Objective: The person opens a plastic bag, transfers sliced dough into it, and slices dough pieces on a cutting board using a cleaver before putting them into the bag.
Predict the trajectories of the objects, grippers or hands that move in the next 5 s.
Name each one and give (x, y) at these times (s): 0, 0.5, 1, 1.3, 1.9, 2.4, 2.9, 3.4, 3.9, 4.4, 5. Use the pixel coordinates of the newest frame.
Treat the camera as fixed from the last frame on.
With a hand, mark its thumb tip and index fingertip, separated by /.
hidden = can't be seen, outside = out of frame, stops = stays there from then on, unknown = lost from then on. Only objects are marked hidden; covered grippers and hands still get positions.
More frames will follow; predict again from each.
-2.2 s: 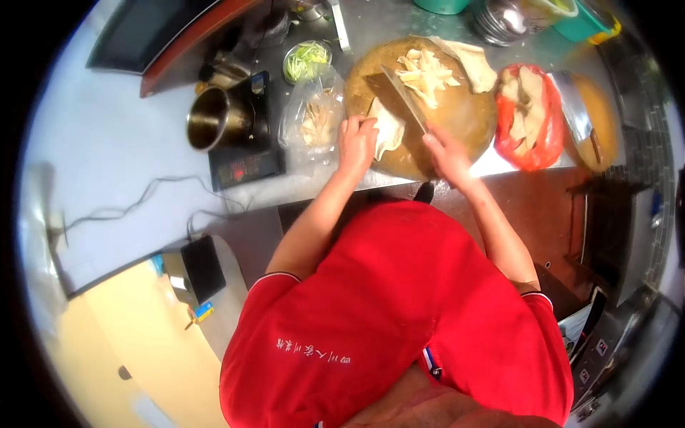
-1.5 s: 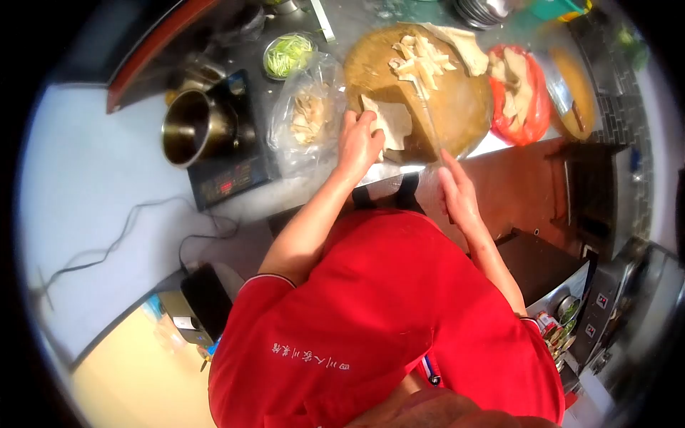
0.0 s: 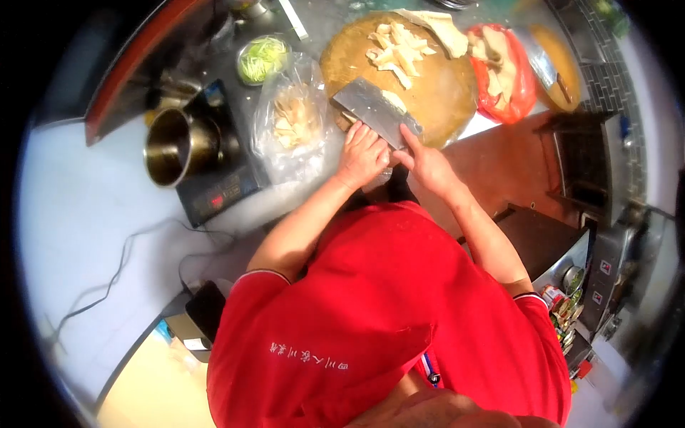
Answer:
steel cleaver: (377, 112) (402, 115) (380, 125) (391, 127) (385, 142) (379, 123) (378, 144) (361, 113) (374, 143) (366, 127) (385, 124)
pale flat dough piece: (392, 103) (380, 121) (388, 108) (399, 113) (387, 117) (385, 120) (384, 122) (384, 122) (384, 123) (375, 123) (364, 123)
right hand: (397, 154)/(405, 126) (429, 162)/(434, 138) (401, 171)/(409, 141) (416, 171)/(422, 143) (406, 191)/(412, 161) (411, 165)/(414, 136) (401, 192)/(408, 165) (395, 150)/(395, 127) (405, 189)/(409, 161) (395, 167)/(398, 140) (421, 169)/(422, 145)

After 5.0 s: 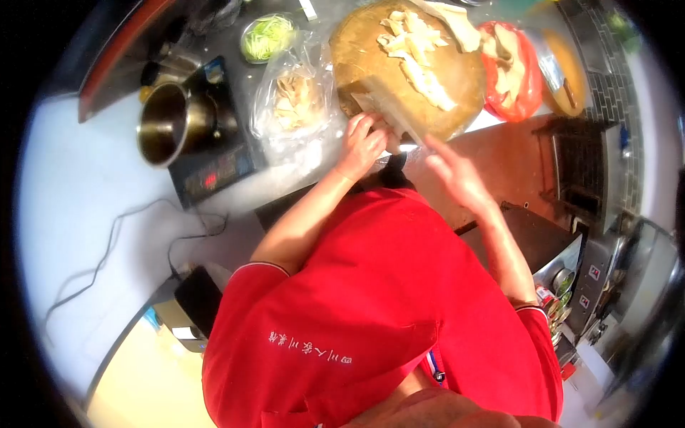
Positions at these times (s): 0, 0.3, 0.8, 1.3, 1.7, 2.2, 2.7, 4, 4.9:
steel cleaver: (394, 110) (389, 133) (363, 96) (381, 135) (367, 116) (455, 41) (492, 106) (452, 64) (305, 134)
pale flat dough piece: (371, 108) (373, 104) (386, 134) (375, 109) (381, 111) (392, 102) (387, 62) stops
pile of dough slices: (413, 47) (413, 47) (413, 47) (413, 47) (413, 47) (413, 47) (429, 35) (416, 26) (270, 104)
left hand: (384, 137)/(390, 126) (384, 140)/(387, 124) (383, 139)/(387, 128) (385, 141)/(387, 125) (386, 139)/(387, 127) (402, 139)/(400, 129) (426, 75)/(442, 70) (429, 38)/(415, 21) (279, 103)/(266, 91)
right hand: (429, 159)/(431, 135) (414, 184)/(419, 156) (399, 128)/(397, 113) (411, 184)/(415, 159) (399, 157)/(402, 137) (479, 86)/(471, 95) (515, 154)/(511, 151) (469, 101)/(470, 99) (338, 163)/(342, 155)

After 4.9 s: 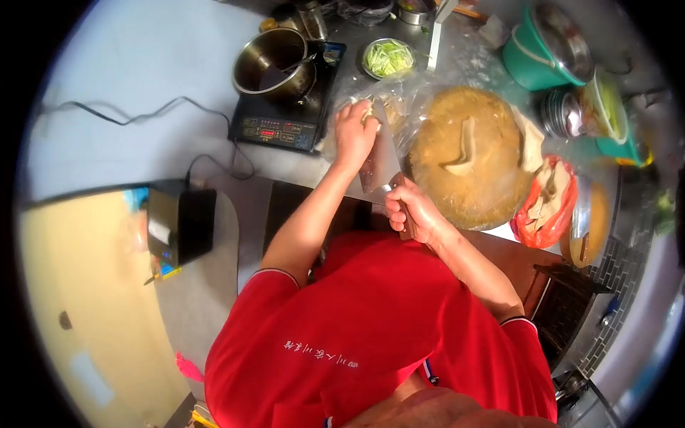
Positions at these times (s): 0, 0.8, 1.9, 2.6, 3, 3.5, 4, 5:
steel cleaver: (380, 155) (492, 174) (498, 194) (484, 170) (471, 159) (482, 165) (510, 192) (474, 195)
pale flat dough piece: (464, 150) (464, 150) (452, 143) (455, 137) (455, 132) (466, 130) (465, 122) (453, 178)
triangular dough piece: hidden hidden hidden hidden hidden (451, 177) (492, 162) (492, 162)
left hand: (371, 118)/(368, 101) (365, 174)/(369, 159) (433, 152)/(433, 148) (442, 156)/(434, 147) (435, 150)/(428, 142) (457, 190)/(449, 180) (460, 134)/(455, 118) (447, 177)/(450, 167)
right hand: (389, 193)/(395, 189) (476, 227)/(478, 220) (479, 234)/(487, 216) (476, 224)/(481, 205) (485, 207)/(482, 189) (489, 219)/(489, 197) (494, 236)/(499, 220) (472, 245)/(476, 231)

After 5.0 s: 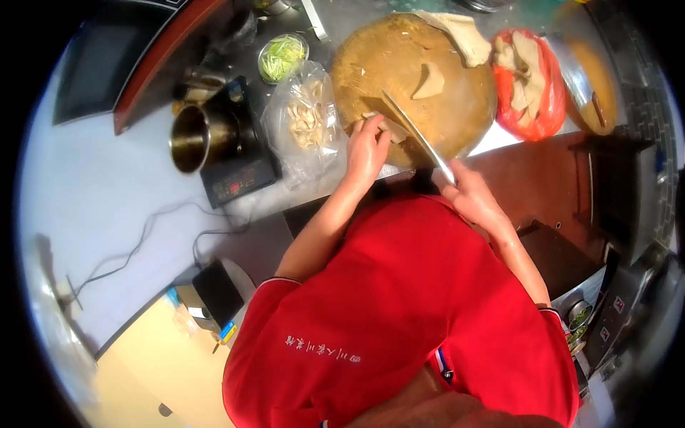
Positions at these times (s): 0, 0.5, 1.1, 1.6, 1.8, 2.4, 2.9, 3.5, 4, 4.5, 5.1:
steel cleaver: (417, 133) (414, 146) (395, 150) (386, 139) (382, 133) (401, 154) (401, 131) (393, 136) (409, 146) (404, 141) (390, 128)
pale flat dough piece: (390, 128) (397, 145) (396, 137) (394, 137) (393, 138) (391, 139) (393, 141) (394, 147) (392, 144) (387, 131) (394, 142)
left hand: (386, 130)/(383, 118) (396, 147)/(393, 142) (395, 152)/(399, 141) (393, 153)/(396, 142) (395, 152)/(395, 145) (393, 152)/(394, 145) (396, 150)/(395, 145) (393, 148)/(393, 142) stops
right hand: (444, 187)/(444, 167) (448, 199)/(447, 183) (437, 201)/(433, 185) (424, 181)/(423, 172) (422, 177)/(421, 168) (442, 200)/(440, 190) (435, 178)/(437, 165) (427, 180)/(429, 170) (446, 186)/(448, 174) (449, 180)/(447, 168) (429, 169)/(430, 156)

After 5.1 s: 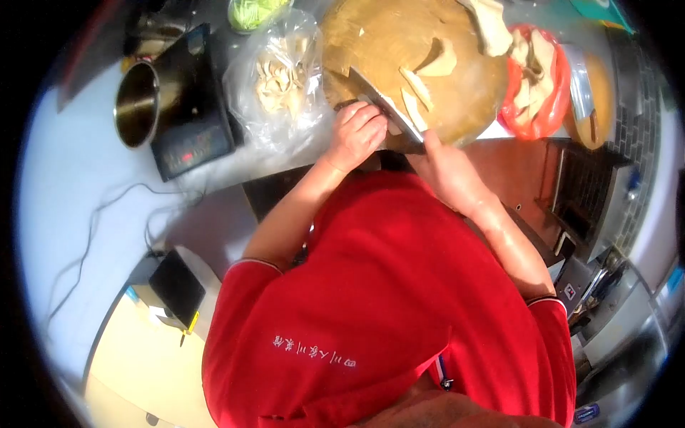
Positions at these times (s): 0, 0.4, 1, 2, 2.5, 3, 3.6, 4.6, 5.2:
steel cleaver: (386, 105) (405, 122) (392, 110) (395, 104) (446, 102) (449, 130) (330, 122) (480, 138) (468, 129)
pale flat dough piece: (390, 124) (385, 118) (381, 115) (383, 110) (390, 105) hidden hidden hidden hidden
triangular dough piece: (440, 59) (440, 59) (440, 59) (440, 59) (440, 59) (440, 59) (440, 59) (446, 49) (394, 118)
small bunch of dough strips: (415, 98) (415, 98) (415, 98) (415, 98) (415, 98) (438, 94) (276, 80) (278, 88) hidden
left hand: (384, 126)/(383, 120) (384, 126)/(385, 121) (382, 120)/(382, 116) (379, 117)/(382, 112) (385, 115)/(392, 105) (438, 109)/(433, 84) (283, 84)/(272, 71) (453, 65)/(442, 52) (395, 120)/(388, 113)
right hand: (425, 160)/(428, 146) (448, 179)/(452, 163) (433, 159)/(435, 140) (434, 150)/(436, 132) (474, 158)/(474, 136) (455, 180)/(452, 159) (360, 178)/(355, 155) (466, 186)/(473, 176) (464, 185)/(476, 180)

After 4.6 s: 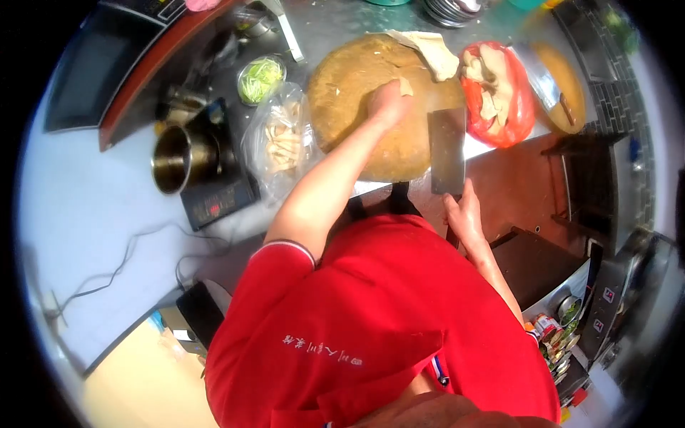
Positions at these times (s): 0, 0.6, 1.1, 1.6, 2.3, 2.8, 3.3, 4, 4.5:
steel cleaver: (447, 150) (434, 146) (401, 147) (401, 145) (408, 145) (398, 137) (395, 139) (380, 144) (419, 145)
triangular dough piece: (404, 88) (376, 155) (374, 146) (371, 142) (376, 160) (374, 160) (374, 161) (361, 149) (353, 125)
left hand: (410, 98)/(402, 91) (375, 155)/(371, 152) (368, 143)/(361, 146) (369, 148)/(358, 147) (376, 151)/(383, 143) (375, 151)/(382, 144) (372, 151)/(379, 144) (352, 149)/(360, 143) (345, 113)/(346, 105)
right hand: (446, 195)/(452, 185) (445, 194)/(454, 187) (418, 193)/(427, 182) (417, 190)/(425, 179) (429, 182)/(425, 169) (422, 173)/(414, 153) (413, 176)/(406, 158) (400, 185)/(404, 171) (433, 187)/(432, 170)

